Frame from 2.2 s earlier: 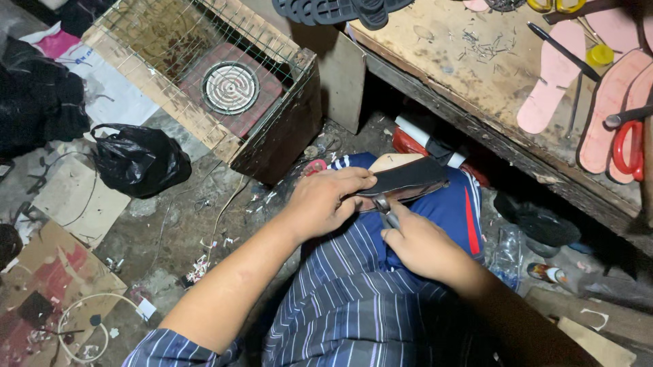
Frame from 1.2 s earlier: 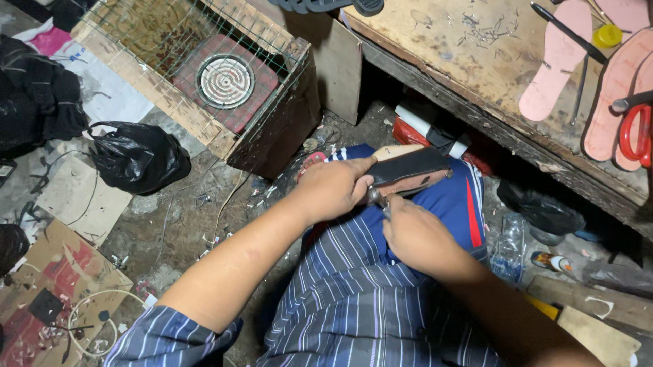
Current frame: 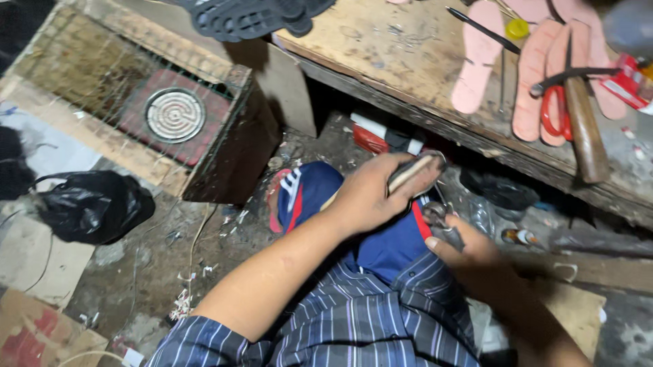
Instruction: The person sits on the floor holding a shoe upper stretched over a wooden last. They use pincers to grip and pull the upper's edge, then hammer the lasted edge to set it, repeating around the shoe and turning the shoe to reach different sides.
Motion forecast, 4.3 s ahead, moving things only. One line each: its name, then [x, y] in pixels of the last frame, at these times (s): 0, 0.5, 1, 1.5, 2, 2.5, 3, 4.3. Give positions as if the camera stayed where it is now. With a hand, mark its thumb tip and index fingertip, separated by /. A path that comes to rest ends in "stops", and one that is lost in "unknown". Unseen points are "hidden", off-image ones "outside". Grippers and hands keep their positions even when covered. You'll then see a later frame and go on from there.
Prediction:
black shoe upper on wooden last: [410, 176] [392, 218] [403, 187] [400, 187] [394, 188] [397, 186] [388, 192] [381, 203]
metal pincers with grey handles: [443, 224] [452, 245] [428, 194] [432, 202] [430, 208] [424, 207] [423, 207] [429, 215]
left hand: [406, 189]/[411, 161] [425, 234]/[438, 197] [409, 188]/[420, 154] [407, 196]/[420, 160] [404, 198]/[413, 161] [406, 202]/[411, 162] [405, 181]/[403, 168] [415, 197]/[418, 176]
right hand: [433, 243]/[429, 226] [450, 260]/[456, 232] [417, 194]/[428, 187] [426, 215]/[431, 195] [427, 221]/[441, 216] [424, 220]/[436, 219] [423, 222]/[433, 208] [425, 236]/[438, 226]

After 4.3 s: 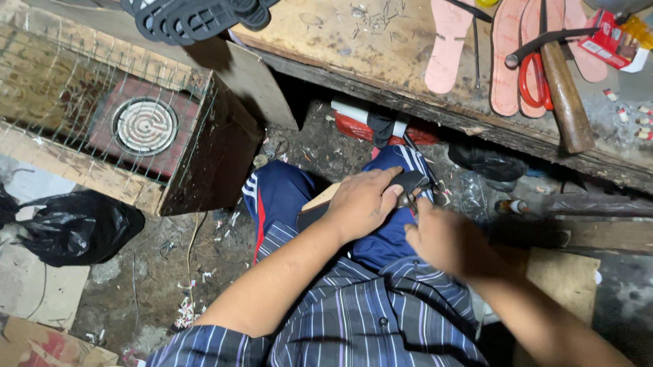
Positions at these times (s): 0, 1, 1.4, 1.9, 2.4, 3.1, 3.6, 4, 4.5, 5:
metal pincers with grey handles: [414, 207] [430, 211] [430, 207] [425, 213] [418, 209] [432, 215] [437, 219] [426, 213] stops
left hand: [396, 192]/[398, 170] [406, 201]/[402, 180] [407, 199]/[404, 178] [408, 202]/[406, 182] [407, 199]/[410, 175] [414, 201]/[406, 193] [419, 207]/[414, 195] [419, 203]/[416, 190] [420, 204]/[419, 191] [419, 208]/[416, 195]
right hand: [411, 230]/[424, 218] [429, 229]/[434, 217] [428, 222]/[434, 212] [429, 220]/[434, 214] [418, 215]/[425, 211] [429, 227]/[432, 222] [429, 231]/[433, 229] [426, 224]/[434, 216] [426, 222]/[436, 216] [421, 226]/[431, 218]

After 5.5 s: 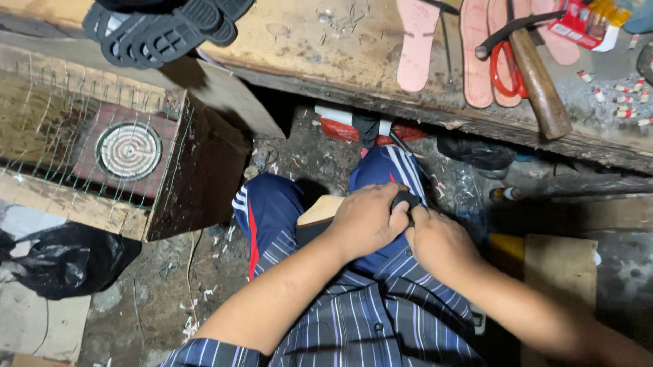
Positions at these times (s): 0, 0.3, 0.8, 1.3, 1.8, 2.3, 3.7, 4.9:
black shoe upper on wooden last: [356, 215] [362, 217] [358, 202] [363, 202] [360, 200] [361, 204] [342, 207] [340, 214]
metal pincers with grey handles: [411, 219] [431, 230] [415, 228] [419, 209] [419, 205] [410, 222] [401, 273] [401, 273]
hammer with wooden handle: [535, 74] [535, 74] [535, 74] [535, 74] [535, 74] [535, 74] [532, 145] [355, 190]
left hand: [403, 208]/[403, 194] [404, 217]/[405, 198] [395, 197]/[401, 182] [399, 200]/[405, 183] [398, 198]/[403, 181] [405, 201]/[407, 192] [315, 134]/[353, 155] [299, 127]/[351, 143]
right hand: [408, 231]/[418, 223] [416, 240]/[423, 246] [402, 243]/[407, 242] [415, 226]/[421, 215] [413, 226]/[436, 224] [385, 243]/[396, 246] [413, 210]/[413, 210] [389, 223]/[403, 215]

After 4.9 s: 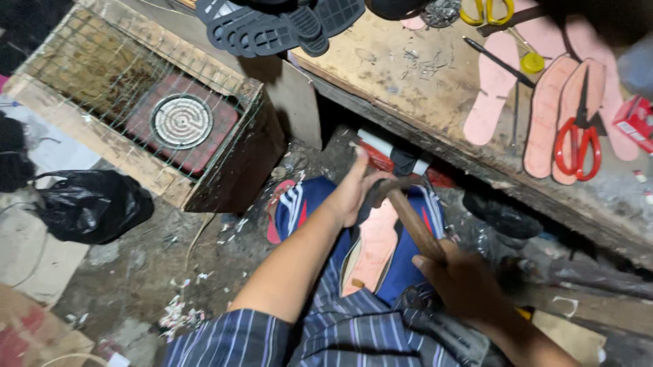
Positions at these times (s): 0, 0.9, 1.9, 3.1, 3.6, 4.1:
black shoe upper on wooden last: [373, 241] [377, 195] [323, 214] [343, 247] [341, 218] [307, 213]
metal pincers with grey handles: [441, 321] [441, 321] [460, 287] [394, 292] [382, 260] [350, 273]
hammer with wooden handle: [410, 224] [582, 149] [575, 160] stops
left hand: [359, 148]/[402, 176] [389, 207]/[396, 161] [340, 222]/[333, 182] [357, 274]/[364, 234] [342, 226]/[349, 189] [312, 218]/[312, 192]
right hand: [422, 263]/[436, 260] [565, 173]/[598, 161] [439, 299]/[436, 272] [385, 294]/[374, 278] [366, 243]/[355, 238] [349, 253]/[327, 250]

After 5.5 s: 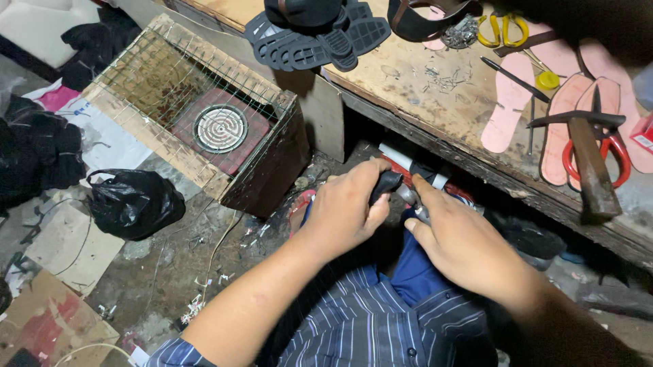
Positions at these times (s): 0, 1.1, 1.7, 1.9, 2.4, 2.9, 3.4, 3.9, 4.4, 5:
black shoe upper on wooden last: [380, 188] [349, 188] [352, 194] [361, 194] [340, 182] [345, 203] [356, 200] [345, 197] [345, 201] [336, 200]
metal pincers with grey handles: [418, 210] [371, 206] [376, 224] [391, 219] [367, 201] [374, 244] [388, 221] [364, 238] [373, 228] [356, 231]
left hand: [386, 200]/[383, 166] [349, 187]/[340, 173] [350, 195]/[352, 177] [359, 203]/[356, 178] [336, 181]/[337, 164] [344, 199]/[347, 184] [356, 205]/[352, 186] [342, 204]/[345, 184] [347, 208]/[341, 189] [340, 203]/[336, 183]
right hand: [409, 226]/[417, 177] [376, 240]/[384, 185] [370, 241]/[369, 213] [389, 232]/[388, 197] [353, 199]/[365, 192] [356, 253]/[362, 255] [379, 232]/[391, 222] [356, 263]/[361, 245] [367, 247]/[372, 228] [357, 256]/[366, 236]

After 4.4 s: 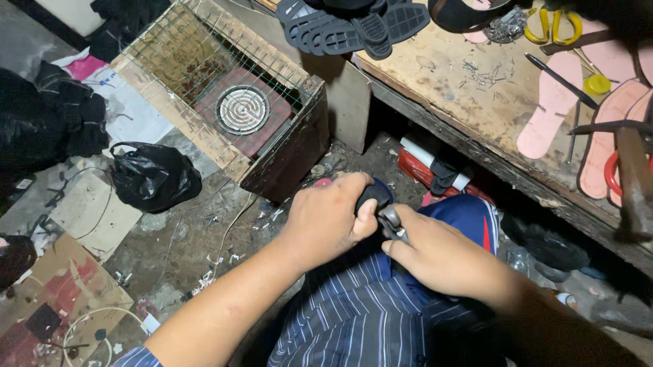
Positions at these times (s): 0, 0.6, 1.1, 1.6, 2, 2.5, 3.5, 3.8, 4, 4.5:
black shoe upper on wooden last: [371, 199] [362, 197] [361, 200] [359, 194] [355, 202] [360, 203] [363, 198] [351, 192] [352, 194] [348, 188]
metal pincers with grey handles: [396, 228] [377, 229] [389, 232] [377, 227] [391, 239] [388, 238] [370, 230] [362, 250] [366, 247] [351, 219]
left hand: [373, 207]/[368, 187] [367, 201]/[364, 179] [362, 206]/[351, 187] [363, 197]/[356, 175] [360, 209]/[351, 192] [365, 213]/[354, 199] [364, 206]/[354, 188] [348, 195]/[333, 182] [351, 197]/[335, 185] [345, 192]/[323, 177]
right hand: [389, 248]/[395, 228] [376, 255]/[387, 235] [381, 255]/[374, 243] [370, 241]/[383, 225] [375, 242]/[372, 231] [372, 240]/[369, 238] [361, 233]/[367, 220] [349, 246]/[339, 240] [356, 235]/[341, 234] [345, 227]/[352, 216]

